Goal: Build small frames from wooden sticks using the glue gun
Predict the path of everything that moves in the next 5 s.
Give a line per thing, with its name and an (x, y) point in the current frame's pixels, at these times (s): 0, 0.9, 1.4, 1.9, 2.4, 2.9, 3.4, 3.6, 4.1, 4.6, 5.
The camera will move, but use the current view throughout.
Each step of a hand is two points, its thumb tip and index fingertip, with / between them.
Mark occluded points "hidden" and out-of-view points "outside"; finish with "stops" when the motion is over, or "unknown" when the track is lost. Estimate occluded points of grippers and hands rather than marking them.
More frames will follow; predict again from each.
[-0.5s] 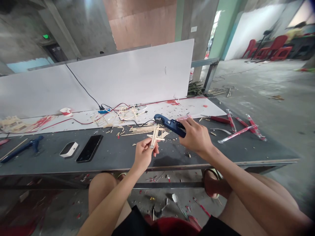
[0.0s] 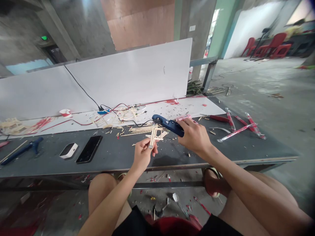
left hand: (156, 139)/(159, 143) (155, 139)/(159, 143) (155, 139)/(158, 142) (154, 138)/(158, 142) (155, 139)/(158, 142) (155, 138)/(156, 143) (153, 139)/(156, 141) (154, 139)/(155, 138) stops

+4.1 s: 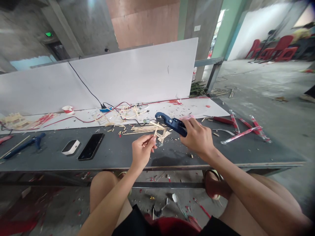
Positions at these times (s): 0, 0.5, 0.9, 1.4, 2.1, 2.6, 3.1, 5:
blue-handled cutters: (173, 124) (171, 126) (170, 126) (171, 128) (172, 129) (172, 129) (175, 122) (178, 135)
small wooden stick frame: (160, 135) (160, 135) (159, 135) (160, 134) (155, 132) (152, 132) (150, 130) (143, 127)
pink glue gun: (189, 117) (189, 117) (189, 117) (189, 117) (189, 117) (189, 117) (189, 117) (191, 106)
left hand: (157, 137)/(158, 138) (156, 137)/(157, 137) (156, 136)/(157, 138) (158, 137)/(158, 138) (150, 135)/(153, 134) (148, 134)/(150, 133) (145, 133)/(148, 132) (137, 127)/(138, 127)
right hand: (185, 132)/(181, 122) (182, 133)/(180, 126) (181, 133)/(180, 129) (176, 135)/(177, 133) (173, 138)/(177, 141) (173, 138)/(177, 139) (174, 132)/(179, 134) (191, 111)/(194, 112)

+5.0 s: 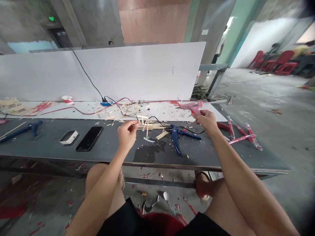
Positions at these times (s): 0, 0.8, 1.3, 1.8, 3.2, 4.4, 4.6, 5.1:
small wooden stick frame: (144, 124) (144, 126) (146, 128) (147, 128) (147, 129) (145, 127) (147, 131) (153, 141)
pink glue gun: (192, 108) (180, 118) (179, 120) (180, 119) (179, 120) (188, 120) (197, 128) (197, 128)
left hand: (138, 123)/(139, 123) (139, 124)/(141, 123) (142, 125)/(143, 124) (143, 125)/(143, 125) (144, 125)/(144, 125) (142, 123)/(141, 123) (144, 125)/(144, 126) (151, 133)/(154, 135)
right hand: (191, 113)/(194, 115) (177, 126)/(186, 128) (175, 127)/(186, 128) (181, 125)/(184, 125) (183, 126)/(185, 125) (190, 121)/(194, 124) (186, 116)/(185, 116) (156, 137)/(152, 132)

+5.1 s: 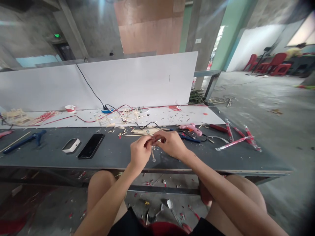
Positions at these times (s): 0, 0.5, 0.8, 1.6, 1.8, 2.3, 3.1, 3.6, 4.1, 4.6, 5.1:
small wooden stick frame: (153, 146) (161, 130) (165, 121) (163, 128) stops
left hand: (151, 139)/(153, 140) (145, 136)/(146, 135) (156, 141)/(157, 138) (159, 143)/(157, 148) stops
right hand: (156, 142)/(152, 137) (164, 127)/(162, 127) (170, 116)/(168, 113) (167, 122)/(164, 119) (168, 122)/(164, 120) (167, 123)/(164, 120) stops

